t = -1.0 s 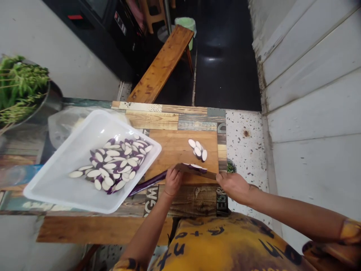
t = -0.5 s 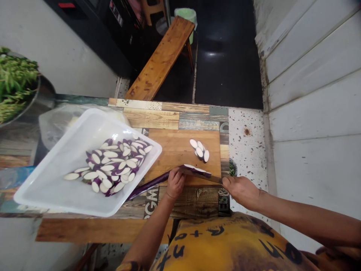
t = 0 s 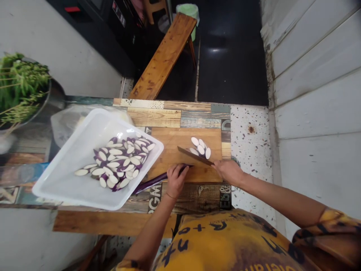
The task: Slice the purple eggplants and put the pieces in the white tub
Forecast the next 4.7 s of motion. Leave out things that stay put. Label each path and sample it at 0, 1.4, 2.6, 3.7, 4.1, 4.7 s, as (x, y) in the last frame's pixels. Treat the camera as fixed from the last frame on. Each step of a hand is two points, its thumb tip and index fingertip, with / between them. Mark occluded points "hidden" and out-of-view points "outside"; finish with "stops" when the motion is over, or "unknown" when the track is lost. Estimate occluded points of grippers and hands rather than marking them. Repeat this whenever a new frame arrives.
cleaver with wooden handle: (195, 157) (204, 169) (191, 160) (204, 169) (200, 166) (191, 155)
long purple eggplant: (160, 178) (167, 174) (163, 176) (170, 171) (168, 172) (167, 173)
right hand: (212, 166)/(217, 168) (232, 179)/(229, 179) (205, 168)/(210, 168) (232, 177)/(228, 178) (216, 172)/(220, 172) (205, 166)/(210, 164)

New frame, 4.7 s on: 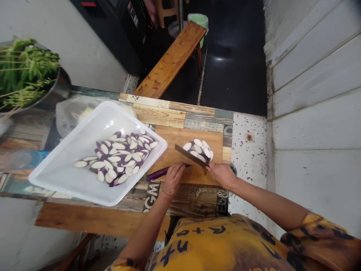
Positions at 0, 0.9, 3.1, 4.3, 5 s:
cleaver with wooden handle: (192, 156) (198, 166) (191, 161) (195, 166) (189, 157)
long purple eggplant: (166, 172) (169, 170) (169, 168) (173, 167) (174, 166)
right hand: (205, 168)/(210, 167) (216, 174)/(216, 174) (208, 172)/(213, 172) (213, 177)/(218, 178) (203, 169)/(208, 169)

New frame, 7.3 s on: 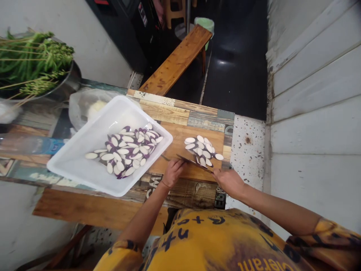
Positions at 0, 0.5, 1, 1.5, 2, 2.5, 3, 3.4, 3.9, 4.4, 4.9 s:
cleaver with wooden handle: (195, 163) (190, 158) (194, 159) (199, 165) (191, 160) (196, 165) (192, 163) (195, 152) (201, 161) (206, 166) (158, 166)
long purple eggplant: (174, 161) (175, 162) (177, 162) (177, 161) (177, 161) (176, 161) (176, 160) (179, 163) (152, 170) hidden hidden
small bunch of eggplant slices: hidden (203, 157) (203, 157) (203, 157) (203, 157) (203, 157) (203, 157) (203, 155) (204, 153) (204, 155) (150, 144)
left hand: (182, 170)/(188, 164) (181, 170)/(187, 164) (179, 171)/(185, 164) (183, 169)/(189, 163) (183, 167)/(189, 162) (182, 169)/(187, 163) (182, 168)/(187, 164) (181, 166)/(180, 161) (154, 170)/(147, 163) (156, 177)/(149, 169) (155, 158)/(161, 144)
right hand: (213, 174)/(218, 175) (203, 168)/(207, 168) (209, 171)/(212, 170) (217, 177)/(221, 178) (207, 170)/(211, 170) (212, 177)/(217, 178) (206, 174)/(210, 174) (210, 166)/(214, 167) (222, 170)/(225, 167) (226, 173)/(230, 170) (170, 161)/(174, 158)

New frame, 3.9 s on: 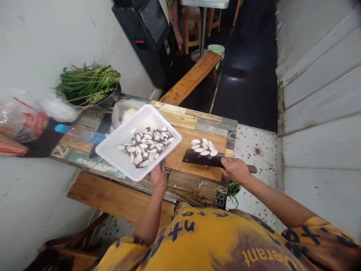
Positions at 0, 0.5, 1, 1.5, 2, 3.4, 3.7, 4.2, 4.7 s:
cleaver with wooden handle: (203, 158) (207, 163) (168, 152) (221, 143) (235, 160) (154, 128) (157, 122) (205, 138) (214, 154)
small bunch of eggplant slices: (206, 153) (207, 155) (163, 141) (154, 142) (154, 142) hidden hidden hidden hidden
pile of eggplant slices: (204, 145) (204, 145) (204, 145) (204, 145) (205, 150) (151, 136) (151, 140) stops
single eggplant slice: hidden hidden hidden hidden hidden (184, 139) (184, 139) (184, 139) (192, 146)
left hand: (163, 164)/(159, 158) (165, 169)/(160, 162) (166, 149)/(172, 139) (174, 157)/(172, 145) (206, 157)/(196, 143) (150, 133)/(136, 129) (164, 138)/(156, 128) (188, 150)/(194, 143) (190, 148)/(191, 146)
right hand: (221, 166)/(224, 164) (224, 170)/(228, 167) (177, 149)/(180, 149) (233, 158)/(235, 163) (240, 169)/(241, 175) (167, 140)/(169, 144) (170, 135)/(171, 141) (211, 149)/(212, 155) (221, 162)/(222, 167)

